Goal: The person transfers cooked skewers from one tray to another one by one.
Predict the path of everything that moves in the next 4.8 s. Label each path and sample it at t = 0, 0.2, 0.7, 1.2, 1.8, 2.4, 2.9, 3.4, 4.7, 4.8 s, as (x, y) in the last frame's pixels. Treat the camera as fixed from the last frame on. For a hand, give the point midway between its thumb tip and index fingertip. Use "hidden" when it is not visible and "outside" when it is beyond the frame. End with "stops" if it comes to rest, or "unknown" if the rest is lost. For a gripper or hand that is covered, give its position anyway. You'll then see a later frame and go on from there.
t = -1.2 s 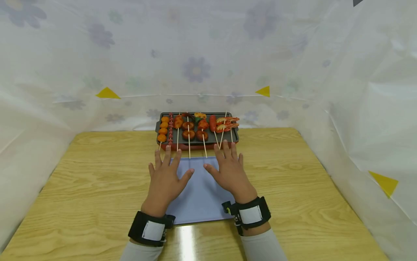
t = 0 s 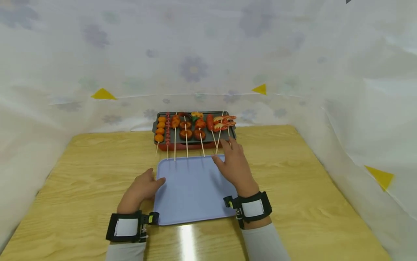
shrimp skewer: (227, 122) (227, 122) (227, 122) (228, 122) (229, 124) (235, 114) (236, 115) (235, 118) (235, 148) (234, 151)
left hand: (159, 175) (162, 182) (157, 182) (157, 182) (157, 183) stops
right hand: (220, 148) (226, 142) (233, 135) (232, 139) (237, 143) (243, 137) (243, 139) (240, 145) (245, 170) (245, 172)

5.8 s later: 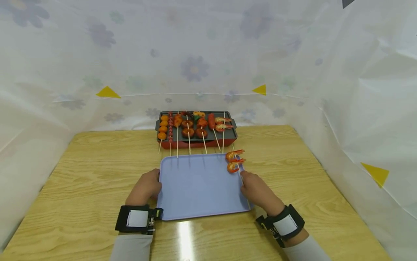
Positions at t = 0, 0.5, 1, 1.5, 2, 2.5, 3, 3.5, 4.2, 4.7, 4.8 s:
right hand: (245, 184) (243, 186) (239, 165) (231, 152) (233, 148) (232, 145) (226, 141) (226, 136) (235, 143) stops

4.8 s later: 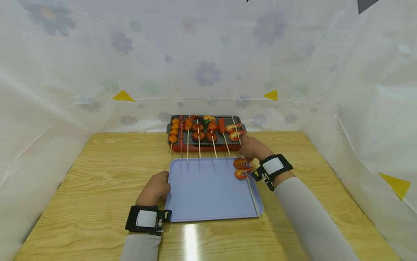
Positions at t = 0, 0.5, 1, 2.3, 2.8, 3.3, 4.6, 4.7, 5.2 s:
shrimp skewer: (235, 132) (235, 131) (235, 130) (242, 147) (241, 159) (239, 169) (234, 171) stops
right hand: (242, 146) (243, 147) (243, 149) (252, 169) (255, 182) (252, 191) (243, 184) (243, 180) (239, 168)

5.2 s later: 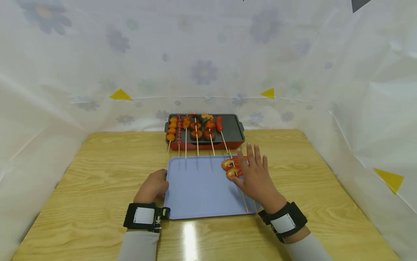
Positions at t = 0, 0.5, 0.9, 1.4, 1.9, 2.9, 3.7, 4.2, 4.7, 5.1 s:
red sausage skewer: (219, 124) (219, 124) (219, 124) (219, 124) (220, 124) (221, 124) (222, 122) (226, 125) (228, 134) (228, 142)
right hand: (237, 165) (232, 151) (229, 142) (227, 138) (231, 136) (232, 141) (233, 143) (233, 149) (234, 162) (235, 169)

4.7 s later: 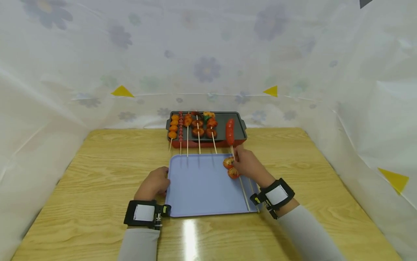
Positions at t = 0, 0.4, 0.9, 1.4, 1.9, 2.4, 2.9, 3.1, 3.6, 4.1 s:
red sausage skewer: (230, 132) (230, 140) (223, 153) (221, 161) (222, 164) stops
right hand: (236, 160) (236, 168) (232, 180) (230, 185) (231, 189) (230, 182) (226, 170) (226, 167) (226, 153) (217, 141)

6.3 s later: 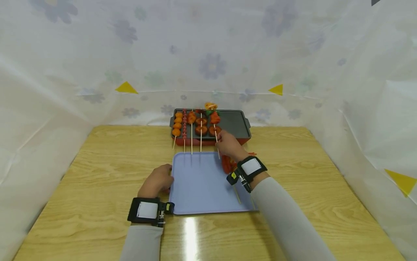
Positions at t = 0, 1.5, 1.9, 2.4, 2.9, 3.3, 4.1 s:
mixed pepper and mushroom skewer: (214, 118) (221, 145) (219, 155) (218, 159) (217, 163) stops
right hand: (219, 142) (226, 176) (225, 186) (225, 189) (226, 193) (224, 193) (229, 166)

